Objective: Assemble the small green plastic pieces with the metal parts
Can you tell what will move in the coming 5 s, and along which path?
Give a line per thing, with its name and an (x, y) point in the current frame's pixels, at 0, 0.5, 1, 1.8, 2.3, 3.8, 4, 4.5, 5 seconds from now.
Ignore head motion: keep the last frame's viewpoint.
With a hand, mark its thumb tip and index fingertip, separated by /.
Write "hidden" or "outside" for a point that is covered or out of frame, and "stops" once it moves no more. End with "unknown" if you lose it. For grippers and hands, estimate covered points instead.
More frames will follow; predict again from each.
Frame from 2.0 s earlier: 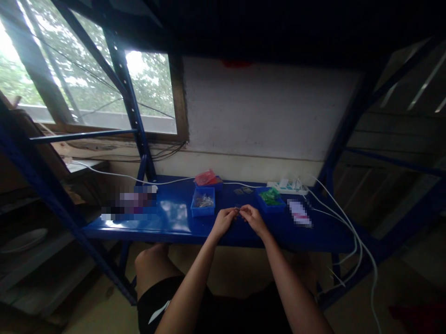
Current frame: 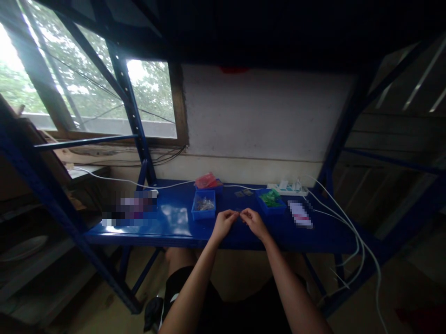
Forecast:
small clear plastic bag: (239, 216) (239, 216) (239, 215) (239, 215) (239, 213) (239, 212) (231, 200) hidden hidden
left hand: (239, 212)/(238, 219) (238, 211)/(239, 216) (239, 212)/(239, 215) (239, 212)/(238, 215) (239, 212)/(238, 214) (237, 212)/(236, 210) (226, 205)/(228, 202) (233, 220)/(234, 218) (233, 220)/(234, 220)
right hand: (240, 213)/(241, 216) (241, 214)/(241, 216) (241, 214)/(241, 216) (241, 214)/(241, 215) (242, 213)/(241, 215) (243, 214)/(242, 213) (244, 214)/(243, 213) (244, 213)/(241, 213) (238, 202)/(240, 194)

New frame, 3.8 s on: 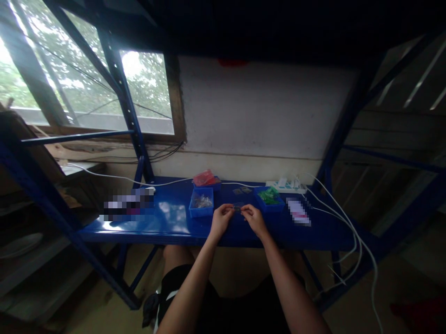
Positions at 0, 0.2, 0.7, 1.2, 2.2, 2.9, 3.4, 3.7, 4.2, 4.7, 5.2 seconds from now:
small clear plastic bag: (237, 210) (228, 198) hidden hidden hidden hidden hidden hidden hidden hidden hidden
small clear plastic bag: hidden hidden hidden hidden (243, 192) (236, 211) stops
left hand: (234, 209)/(234, 207) (223, 203)/(225, 200) (231, 217)/(232, 216) (231, 218)/(232, 217) (231, 218)/(232, 218) (236, 217)/(237, 214) (235, 214)/(233, 217) stops
right hand: (241, 211)/(240, 211) (242, 211)/(240, 211) (241, 210)/(238, 211) (236, 199)/(239, 192) (240, 198)/(241, 196) (238, 210)/(237, 207) (237, 214)/(237, 214) (239, 213)/(239, 216) (237, 213)/(238, 217) stops

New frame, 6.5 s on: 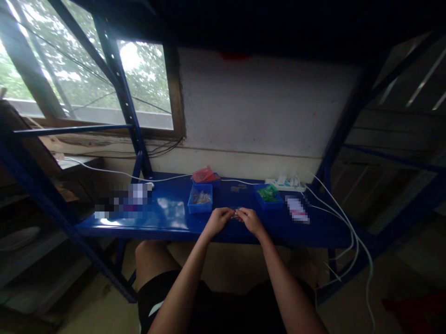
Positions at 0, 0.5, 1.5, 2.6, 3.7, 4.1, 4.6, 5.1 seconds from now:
small clear plastic bag: (235, 188) (235, 188) (235, 188) (235, 188) (235, 188) (235, 192) (231, 204) (230, 216)
left hand: (235, 211)/(231, 220) (234, 209)/(231, 217) (235, 212)/(231, 220) (229, 203)/(229, 212) (224, 217)/(231, 212) (226, 217)/(230, 212) (227, 217)/(231, 212) (230, 218)/(230, 220)
right hand: (236, 209)/(237, 218) (238, 207)/(235, 214) (236, 212)/(235, 217) (239, 210)/(235, 207) (232, 196)/(233, 187) (232, 197)/(232, 196) (235, 208)/(234, 203) (234, 213)/(232, 214)

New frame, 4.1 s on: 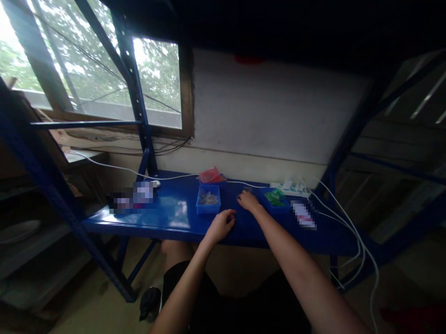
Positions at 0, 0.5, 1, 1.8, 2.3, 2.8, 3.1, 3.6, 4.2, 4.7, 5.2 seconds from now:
small clear plastic bag: (242, 194) (240, 206) (240, 218) (242, 214) stops
left hand: (233, 218)/(237, 214) (234, 219)/(238, 215) (237, 220)/(237, 222) (242, 216)/(241, 220) (241, 215)/(238, 222) (239, 215)/(238, 219) (240, 217)/(238, 219) (241, 219)/(240, 220) (241, 214)/(239, 221) (239, 212)/(238, 215) (238, 212)/(237, 212)
right hand: (238, 199)/(238, 198) (242, 210)/(240, 205) (241, 216)/(240, 216) (244, 213)/(242, 213) (242, 215)/(242, 217) (241, 216)/(241, 217) (240, 218)/(240, 218) (241, 218)/(241, 220) (243, 213)/(243, 217) (243, 214)/(242, 217) (245, 212)/(241, 212)

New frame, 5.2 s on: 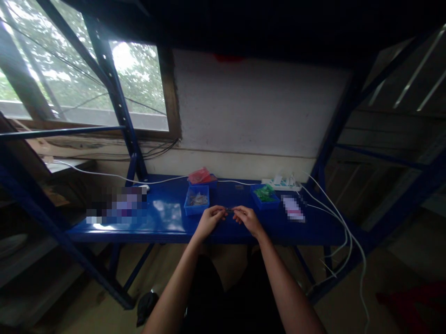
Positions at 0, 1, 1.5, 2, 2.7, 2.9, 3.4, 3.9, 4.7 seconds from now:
small clear plastic bag: (239, 188) (239, 188) (239, 188) (238, 189) (230, 202) (232, 208) (231, 211) stops
left hand: (226, 211)/(227, 210) (226, 214)/(226, 212) (210, 198)/(211, 196) (223, 218)/(227, 213) (227, 211)/(228, 209) (232, 210)/(232, 213) (231, 211)/(230, 215) stops
right hand: (234, 210)/(231, 210) (232, 215)/(232, 214) (235, 210)/(233, 211) (230, 192)/(234, 186) (233, 200)/(229, 197) (238, 207)/(236, 204) (233, 211)/(232, 214) stops

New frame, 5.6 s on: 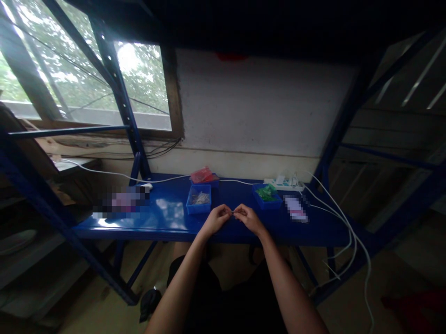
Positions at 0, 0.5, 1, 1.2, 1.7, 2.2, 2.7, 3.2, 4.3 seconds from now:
left hand: (232, 213)/(231, 214) (232, 212)/(230, 216) (231, 209)/(229, 214) (231, 208)/(230, 213) (230, 213)/(228, 214) (233, 212)/(229, 215) (229, 204)/(228, 213) (231, 210)/(230, 205) (230, 206)/(230, 209)

